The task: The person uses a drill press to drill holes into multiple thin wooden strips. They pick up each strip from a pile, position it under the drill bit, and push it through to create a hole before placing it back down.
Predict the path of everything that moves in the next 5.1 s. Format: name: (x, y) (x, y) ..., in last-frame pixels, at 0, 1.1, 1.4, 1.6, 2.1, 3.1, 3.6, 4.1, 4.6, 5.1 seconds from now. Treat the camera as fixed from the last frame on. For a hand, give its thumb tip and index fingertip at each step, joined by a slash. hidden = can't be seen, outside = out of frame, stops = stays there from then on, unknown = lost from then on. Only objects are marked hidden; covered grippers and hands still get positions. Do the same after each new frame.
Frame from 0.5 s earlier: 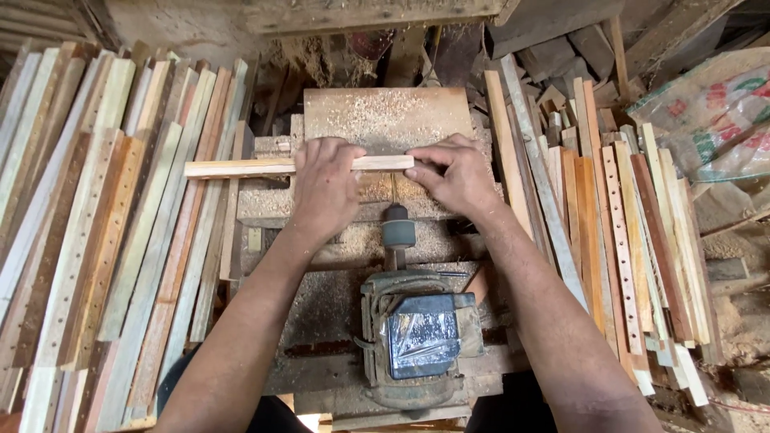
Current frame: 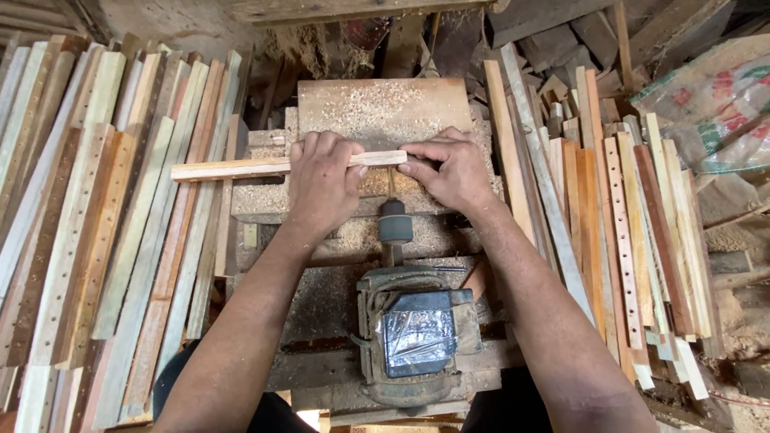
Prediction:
pale cream wooden strip: (289, 165) (289, 154) (207, 197) (96, 226) (7, 262) hidden hidden hidden (41, 252) (41, 252)
pinkish-brown wooden strip: hidden hidden hidden hidden hidden hidden (663, 282) (557, 193) (418, 154) (419, 155)
left hand: (361, 165)/(360, 158) (316, 173)/(298, 148) (224, 206)/(221, 198) (147, 241)/(131, 224) (62, 264)/(43, 254) (607, 254)/(614, 231) (657, 287)/(671, 249) (497, 164)/(509, 141) (339, 167)/(339, 149) (339, 174)/(344, 156)
right hand: (404, 167)/(403, 150) (401, 160)/(402, 141) (293, 159)/(308, 157) (112, 195)/(140, 199) (28, 223)/(57, 221) (602, 212)/(596, 205) (695, 246)/(683, 249) (589, 199)/(567, 197) (434, 167)/(433, 144) (432, 163)/(432, 144)

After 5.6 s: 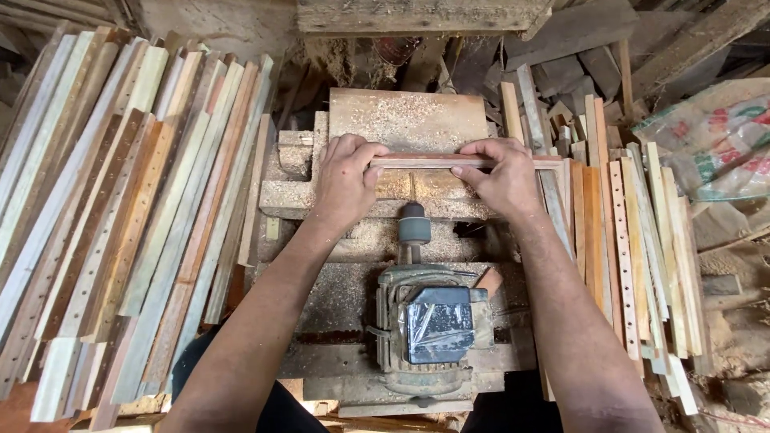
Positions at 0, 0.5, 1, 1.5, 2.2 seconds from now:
pinkish-brown wooden strip: (455, 161) (460, 163) (464, 164) (469, 166) (477, 164)

